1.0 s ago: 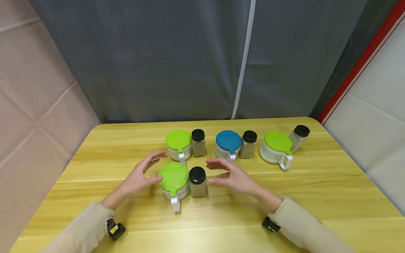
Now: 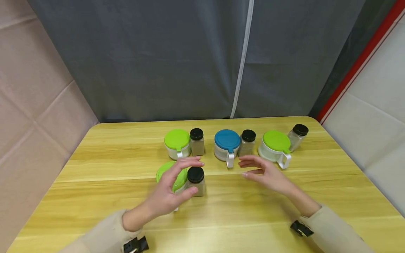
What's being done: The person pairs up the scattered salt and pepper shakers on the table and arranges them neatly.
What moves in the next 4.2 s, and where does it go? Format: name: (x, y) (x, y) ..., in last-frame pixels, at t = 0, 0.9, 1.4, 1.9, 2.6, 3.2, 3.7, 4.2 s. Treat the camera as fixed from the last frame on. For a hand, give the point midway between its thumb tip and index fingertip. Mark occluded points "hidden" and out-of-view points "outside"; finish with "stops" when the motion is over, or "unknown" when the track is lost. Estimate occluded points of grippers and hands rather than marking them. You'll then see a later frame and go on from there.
left hand: (199, 177) (241, 196) (250, 199) (251, 198) (260, 194) (268, 179) (271, 165) (273, 152)
right hand: (241, 168) (264, 169) (279, 169) (292, 168) (307, 161) (314, 152) (316, 143) (311, 136)

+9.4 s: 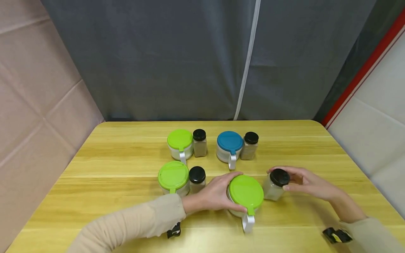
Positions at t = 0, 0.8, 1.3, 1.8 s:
white seasoning pot with green lid: (245, 196) (245, 194) (239, 186) (235, 185)
glass shaker with black cap: (276, 184) (269, 186) (263, 184) (259, 183)
left hand: (245, 192) (243, 193) (235, 185) (232, 184)
right hand: (279, 179) (271, 182) (265, 179) (260, 179)

